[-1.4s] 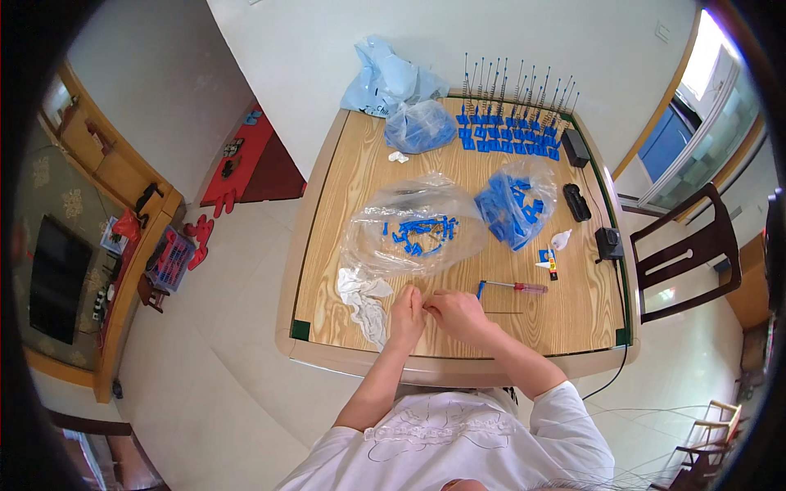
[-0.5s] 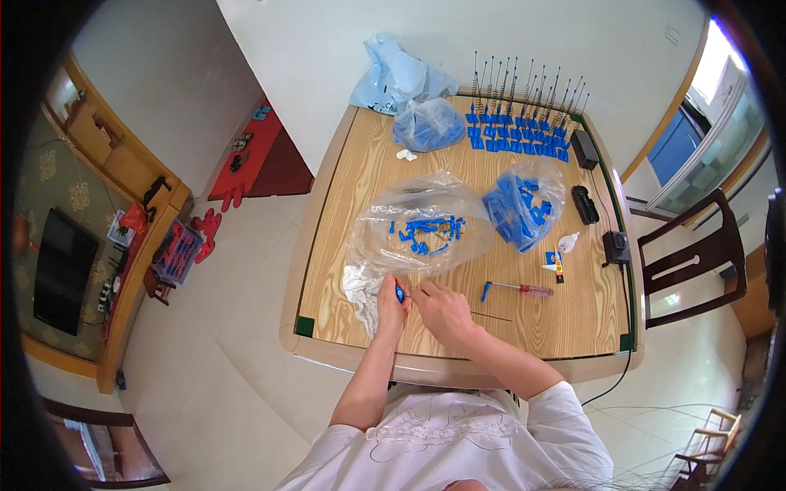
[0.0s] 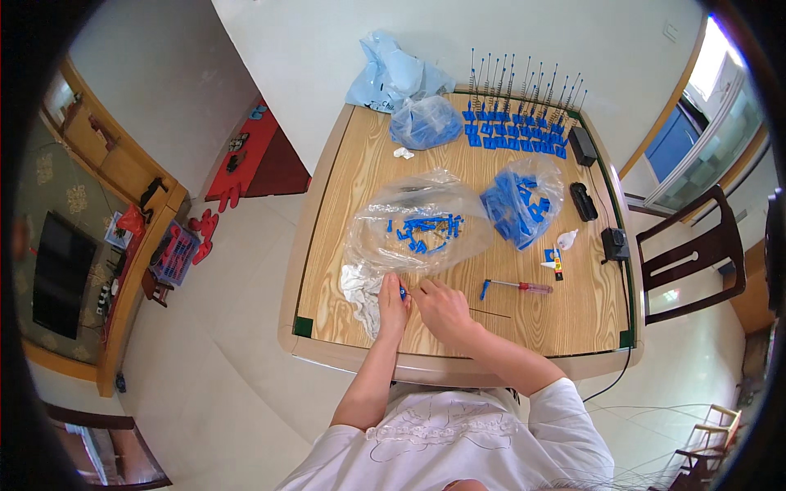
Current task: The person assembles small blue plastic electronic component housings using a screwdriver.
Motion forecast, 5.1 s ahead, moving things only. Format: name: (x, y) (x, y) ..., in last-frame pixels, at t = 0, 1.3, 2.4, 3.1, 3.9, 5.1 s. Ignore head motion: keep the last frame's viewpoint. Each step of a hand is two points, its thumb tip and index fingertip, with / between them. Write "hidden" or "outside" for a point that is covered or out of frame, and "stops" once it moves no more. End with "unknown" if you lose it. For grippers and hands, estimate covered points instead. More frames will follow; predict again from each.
coil spring with thin metal rod: (475, 309) (472, 331) (485, 310) (481, 315) stops
left hand: (390, 275)/(402, 286) (391, 293)/(385, 280) (370, 272)/(392, 270) (377, 271)/(389, 266) (391, 278)/(390, 268) (389, 262)/(400, 267)

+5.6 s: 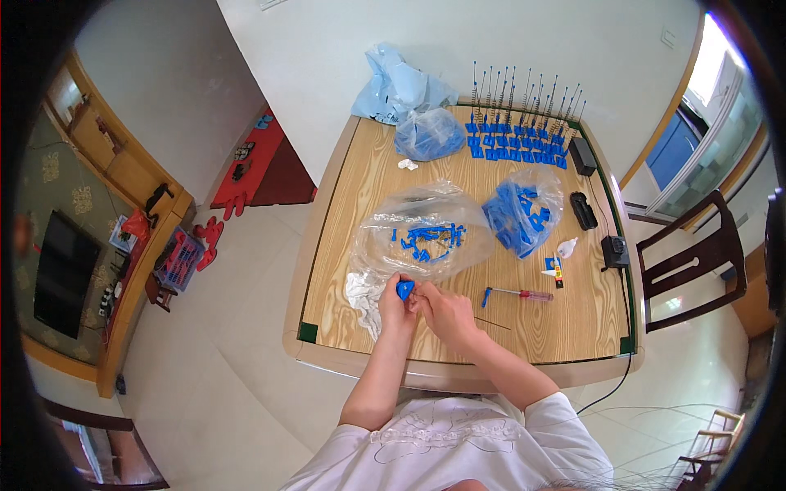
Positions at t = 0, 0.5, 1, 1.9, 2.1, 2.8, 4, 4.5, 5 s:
blue plastic clip housing: (404, 288) (406, 289) (406, 294) (410, 292) (421, 299) (413, 292) (404, 293) (411, 288) (413, 294)
coil spring with thin metal rod: (480, 319) (480, 320) (481, 321) (482, 321) (483, 321) (485, 323) (483, 324) (485, 325) (499, 316)
right hand: (422, 299)/(425, 296) (422, 301)/(425, 295) (441, 283)/(442, 279) (424, 298)/(424, 293) (447, 266)/(448, 263) (426, 301)/(426, 295) (419, 301)/(415, 286) (425, 299)/(425, 294) (433, 297)/(435, 294)

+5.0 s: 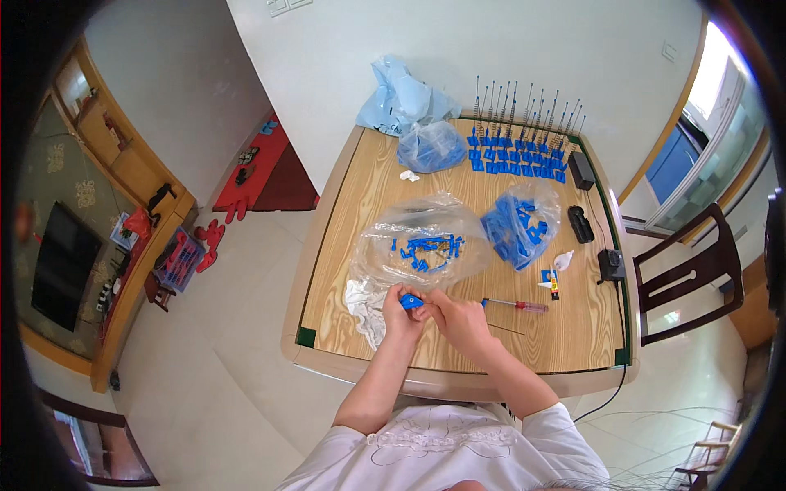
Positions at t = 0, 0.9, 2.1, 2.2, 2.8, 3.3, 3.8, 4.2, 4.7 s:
coil spring with thin metal rod: (494, 325) (494, 324) (487, 330) (485, 329) (494, 302) (482, 320) (478, 321) (464, 321) (489, 312)
right hand: (430, 306)/(432, 302) (431, 311)/(434, 308) (424, 306)/(428, 306) (423, 304)/(428, 306) (448, 260)/(450, 261) (423, 307)/(427, 306) (422, 308)/(424, 306) (416, 297)/(416, 295) (428, 302)/(430, 299)

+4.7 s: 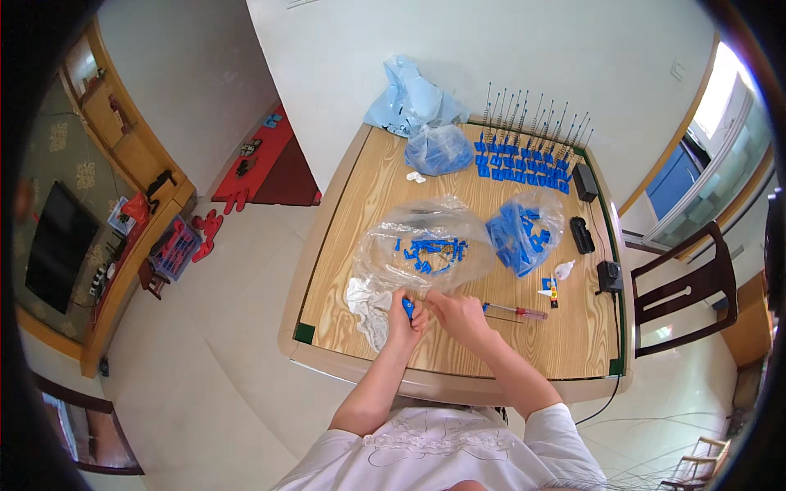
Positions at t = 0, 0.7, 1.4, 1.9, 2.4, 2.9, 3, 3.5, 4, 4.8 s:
coil spring with thin metal rod: (491, 317) (490, 316) (490, 328) (490, 338) (489, 338) (486, 337) (484, 339) (481, 334) stops
right hand: (432, 303)/(434, 301) (434, 312)/(429, 307) (444, 300)/(439, 294) (432, 317)/(436, 318) (429, 314)/(433, 315) (427, 316)/(431, 315) (428, 319)/(429, 315) (422, 318)/(423, 296) (418, 318)/(423, 297) (417, 313)/(429, 308)

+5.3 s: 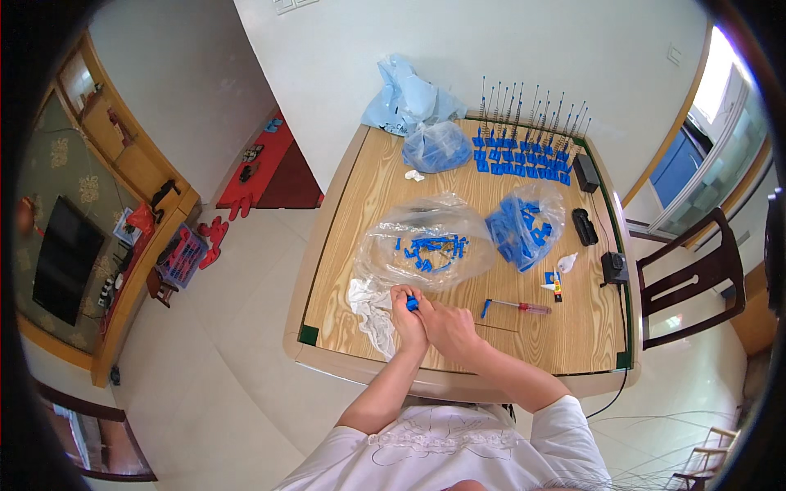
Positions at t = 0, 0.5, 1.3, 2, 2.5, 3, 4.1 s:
blue plastic clip housing: (413, 303) (404, 313) (418, 319) (445, 318) (443, 325) (441, 312) (438, 321)
coil spring with thin metal rod: (481, 324) (468, 268) (443, 262) stops
left hand: (403, 292)/(409, 295) (391, 293)/(403, 301) (400, 296)/(424, 305) (436, 302)/(448, 307) (433, 305)/(440, 305) (442, 320)/(440, 301) (435, 328)/(437, 310)
right hand: (417, 317)/(426, 308) (420, 276)/(420, 270) (489, 267)/(476, 279) (461, 310)/(457, 291) (453, 329)/(448, 310) (453, 324)/(457, 310) (447, 333)/(447, 318)

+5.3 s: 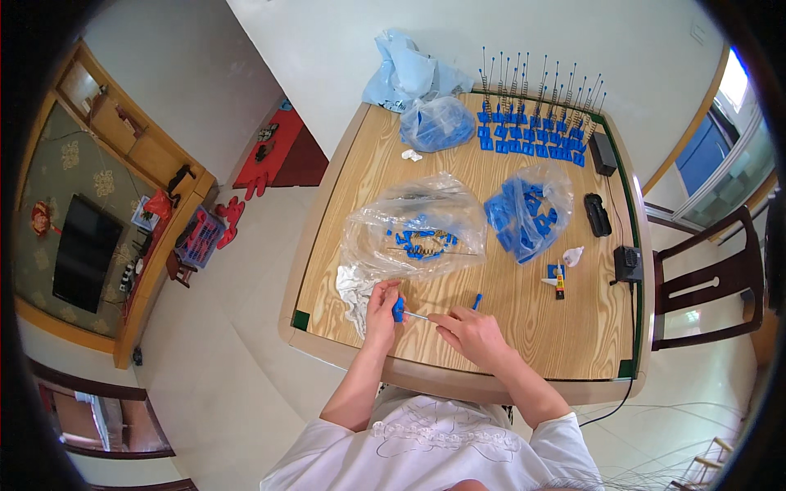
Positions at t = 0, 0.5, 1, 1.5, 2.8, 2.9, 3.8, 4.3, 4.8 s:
blue plastic clip housing: (398, 309) (398, 309) (404, 309) (401, 303) (416, 296) (417, 296) (412, 294) (421, 309) (436, 316)
red-handled screwdriver: (427, 319) (421, 319) (436, 321) (447, 308) (437, 331) (438, 329) (503, 304) (518, 303) (521, 310)
left hand: (393, 288)/(397, 282) (394, 290)/(398, 283) (398, 289)/(401, 281) (395, 283)/(398, 275) (403, 287)/(414, 281) (405, 287)/(416, 281) (411, 300)/(415, 278) (424, 316)/(431, 299) (438, 325)/(441, 309)
right hand: (442, 330)/(434, 320) (442, 332)/(431, 319) (444, 332)/(442, 322) (448, 325)/(439, 309) (443, 341)/(437, 319) (443, 340)/(438, 319) (503, 322)/(505, 303) (520, 318)/(523, 304) (452, 331)/(458, 312)

